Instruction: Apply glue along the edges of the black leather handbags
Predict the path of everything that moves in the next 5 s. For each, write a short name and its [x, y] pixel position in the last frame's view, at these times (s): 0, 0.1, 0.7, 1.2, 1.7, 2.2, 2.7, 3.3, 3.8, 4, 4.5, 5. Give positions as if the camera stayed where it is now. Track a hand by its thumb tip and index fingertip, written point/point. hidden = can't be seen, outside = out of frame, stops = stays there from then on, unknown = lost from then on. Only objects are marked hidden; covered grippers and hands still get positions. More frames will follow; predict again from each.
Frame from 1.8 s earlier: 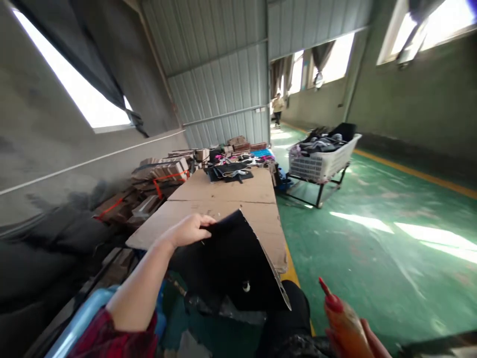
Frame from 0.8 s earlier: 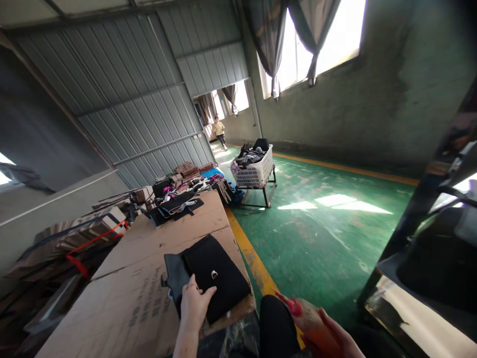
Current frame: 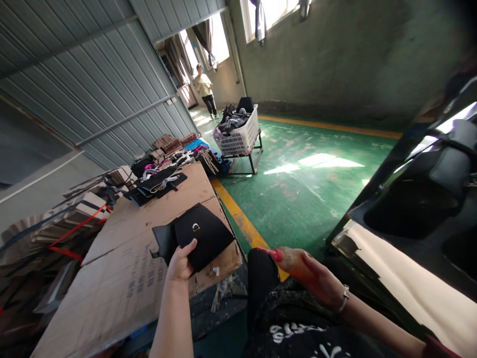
black leather handbag: [200, 237] [200, 240] [215, 250] [217, 252] stops
amber glue bottle with red nozzle: [288, 256] [288, 255] [288, 245] [287, 235] [285, 237] [282, 249] [283, 254] [285, 240] [288, 246] [284, 248] [286, 269] [286, 261]
left hand: [197, 242]/[196, 236] [192, 248]/[192, 241] [196, 250]/[205, 242] [196, 250]/[201, 245] [196, 250]/[201, 246] [197, 251]/[201, 246] [197, 250]/[201, 246] [196, 255]/[205, 246] stops

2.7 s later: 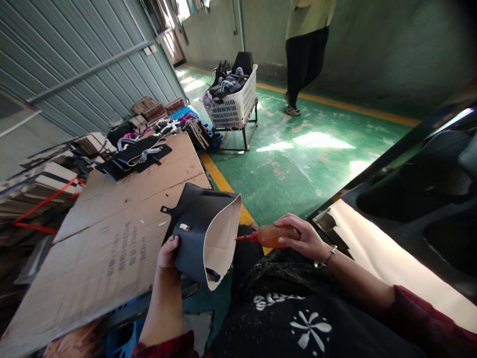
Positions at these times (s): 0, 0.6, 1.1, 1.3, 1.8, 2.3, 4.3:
black leather handbag: [203, 232] [203, 233] [204, 232] [203, 233] [204, 231] [205, 231] [185, 203]
amber glue bottle with red nozzle: [273, 237] [275, 221] [277, 228] [273, 229] [273, 250] [274, 243] [291, 237]
left hand: [180, 232]/[186, 227] [179, 237]/[190, 227] [179, 238]/[190, 230] [180, 239]/[190, 229] [180, 239]/[190, 227] [182, 239]/[192, 228] [181, 227]/[172, 216]
right hand: [278, 240]/[276, 228] [279, 221]/[279, 214] [281, 228]/[281, 220] [278, 229]/[278, 220] [278, 249]/[275, 239] [280, 245]/[277, 234] [301, 235]/[298, 225]

